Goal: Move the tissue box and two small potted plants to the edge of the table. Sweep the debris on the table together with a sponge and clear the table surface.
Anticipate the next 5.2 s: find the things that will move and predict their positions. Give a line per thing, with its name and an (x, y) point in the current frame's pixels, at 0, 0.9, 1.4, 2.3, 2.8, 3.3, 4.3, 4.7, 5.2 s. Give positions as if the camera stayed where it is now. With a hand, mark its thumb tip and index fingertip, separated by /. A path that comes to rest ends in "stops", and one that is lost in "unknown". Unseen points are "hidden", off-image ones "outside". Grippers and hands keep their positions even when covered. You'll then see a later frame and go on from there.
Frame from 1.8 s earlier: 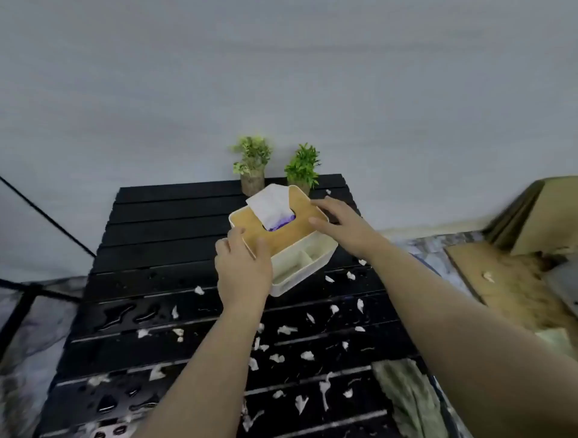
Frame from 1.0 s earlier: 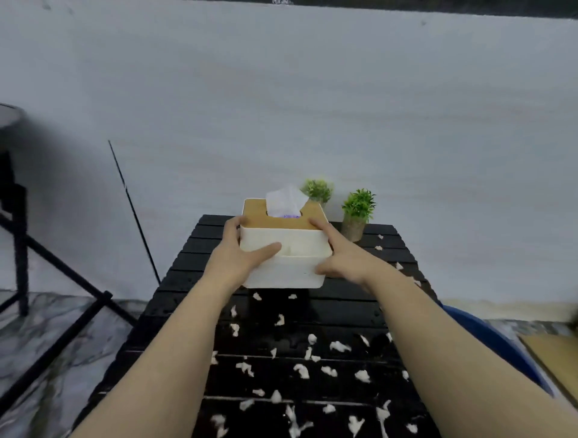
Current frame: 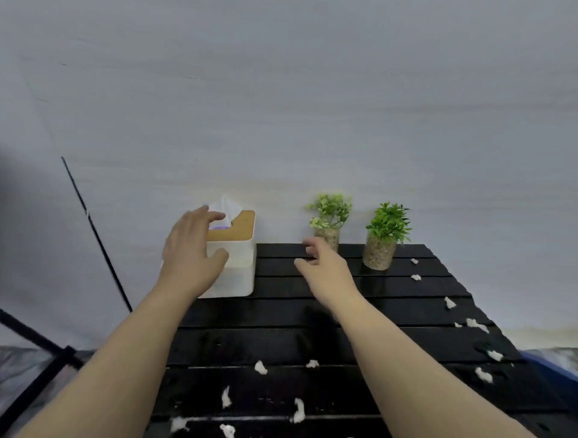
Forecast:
light green potted plant: (329, 223) (327, 230) (285, 243) stops
dark green potted plant: (385, 237) (381, 235) (328, 238) (322, 244) stops
white paper scraps: (303, 393) (303, 393) (303, 393) (303, 393) (303, 393) (303, 393) (303, 393) outside outside
left hand: (219, 248)/(221, 211) (339, 240)/(316, 230) (296, 256)/(272, 246) outside outside outside outside outside outside
right hand: (297, 257)/(300, 236) (363, 247)/(381, 230) (312, 255)/(324, 229) outside outside outside outside outside outside

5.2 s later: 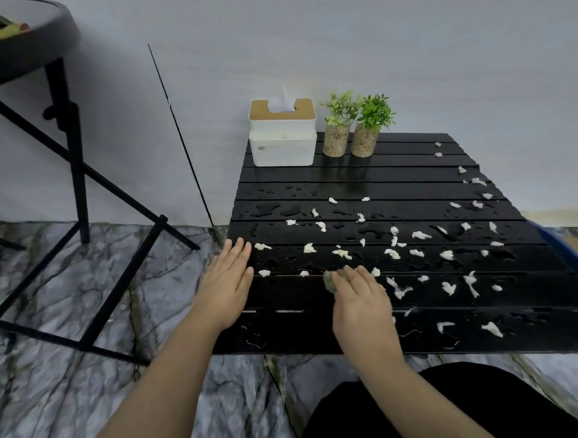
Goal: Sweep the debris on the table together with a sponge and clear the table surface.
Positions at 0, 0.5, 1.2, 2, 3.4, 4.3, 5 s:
gray-green cleaning sponge cloth: (333, 281) (306, 266) (300, 240) (303, 237) (319, 213) (338, 209) (338, 211)
white paper scraps: (397, 255) (394, 263) (393, 261) (394, 263) (407, 245) (413, 252) (411, 252)
left hand: (249, 263)/(247, 237) (242, 265)/(240, 238) (247, 236)/(246, 213) (246, 235)/(246, 212) (262, 222)/(258, 201) stops
right hand: (342, 307)/(337, 282) (317, 287)/(306, 268) (306, 256)/(300, 239) (310, 247)/(300, 230) (302, 232)/(303, 212) (340, 224)/(330, 208) (339, 227)/(328, 210)

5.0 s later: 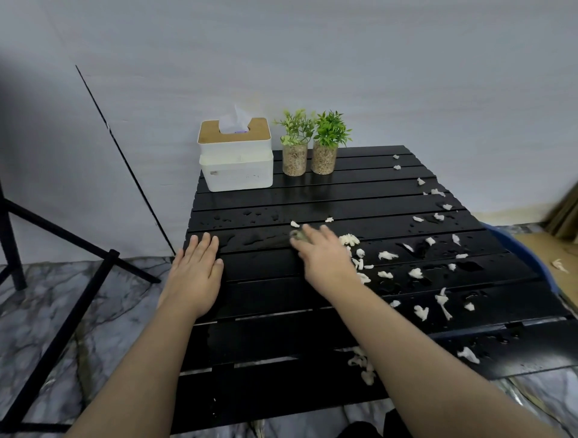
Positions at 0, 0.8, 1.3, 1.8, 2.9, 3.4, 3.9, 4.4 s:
gray-green cleaning sponge cloth: (300, 237) (329, 199) (302, 311) (381, 297) (335, 314) (340, 301) (342, 294) (374, 245)
white paper scraps: (379, 273) (361, 306) (407, 296) (396, 274) (413, 276) (424, 269) (420, 266) (460, 254)
left hand: (218, 256)/(212, 231) (217, 256)/(211, 233) (238, 323)/(229, 291) (252, 331)/(239, 298) (293, 270)/(282, 247) stops
right hand: (303, 253)/(290, 234) (335, 212)/(323, 199) (315, 353)/(293, 318) (397, 325)/(379, 305) (351, 339)/(332, 323) (348, 321)/(334, 306) (354, 310)/(339, 295) (390, 261)/(371, 245)

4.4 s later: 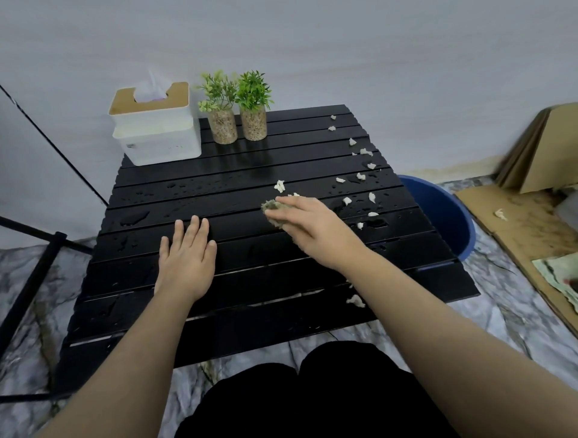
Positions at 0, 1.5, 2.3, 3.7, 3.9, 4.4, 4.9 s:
gray-green cleaning sponge cloth: (273, 210) (303, 256) (280, 234) (281, 183) (319, 232) (329, 266) (314, 296)
white paper scraps: (348, 212) (324, 213) (323, 204) (344, 203) (331, 196) stops
left hand: (209, 240)/(202, 217) (248, 212)/(240, 191) (241, 208)/(233, 188) (219, 190)/(218, 173) (224, 199)/(221, 185) (252, 278)/(244, 250) (252, 281)/(243, 251)
right hand: (288, 223)/(270, 209) (318, 266)/(302, 257) (291, 242)/(279, 235) (280, 172)/(270, 161) (313, 227)/(299, 214) (328, 269)/(309, 259) (311, 298)/(309, 292)

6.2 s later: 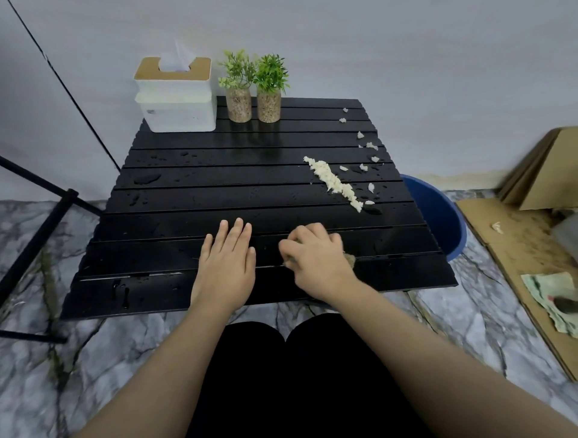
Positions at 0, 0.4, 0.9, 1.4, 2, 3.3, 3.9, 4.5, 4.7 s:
gray-green cleaning sponge cloth: (316, 262) (330, 262) (352, 255) (335, 228) (342, 207) (351, 151) (343, 108) (354, 108) (351, 121)
left hand: (249, 246)/(246, 221) (248, 245)/(245, 220) (248, 237)/(245, 216) (286, 191)/(279, 172) (287, 191)/(281, 171) (292, 154)/(287, 138) stops
right hand: (289, 260)/(282, 255) (308, 259)/(303, 256) (348, 249)/(347, 249) (339, 240)/(323, 229) (350, 214)/(335, 202) (356, 154)/(344, 140) (338, 111)/(337, 102) (351, 107)/(344, 97) (351, 123)/(343, 115)

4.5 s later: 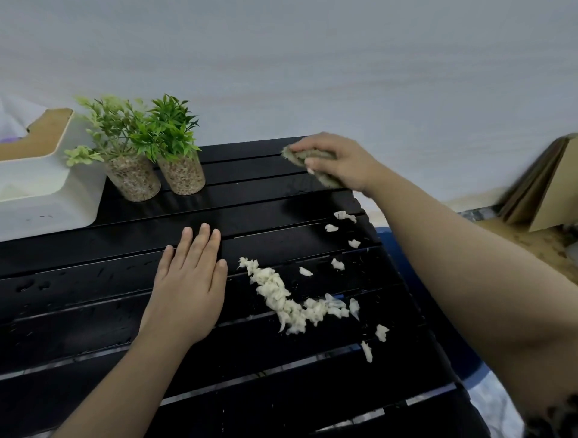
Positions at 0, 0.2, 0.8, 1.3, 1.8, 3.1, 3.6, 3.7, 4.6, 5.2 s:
gray-green cleaning sponge cloth: (312, 163) (312, 173) (330, 208) (329, 211) (312, 264) (328, 262) (203, 338) (215, 320) (356, 239) (347, 374)
white paper scraps: (291, 305) (291, 305) (291, 305) (291, 305) (295, 304) (309, 328) (314, 312) (314, 309) (374, 315) (420, 334)
left hand: (219, 257)/(212, 222) (219, 256)/(212, 222) (220, 257)/(213, 223) (220, 257)/(212, 224) (217, 255)/(213, 224) (197, 293)/(191, 257) (149, 313)/(145, 277) (150, 311)/(146, 277) (286, 293)/(274, 255) (284, 292)/(274, 256)
right hand: (308, 162)/(294, 149) (313, 176)/(299, 166) (326, 209)/(311, 195) (321, 211)/(307, 195) (301, 264)/(280, 252) (318, 256)/(297, 235) (206, 367)/(187, 345) (225, 349)/(204, 318) (374, 246)/(349, 234) (344, 399)/(327, 375)

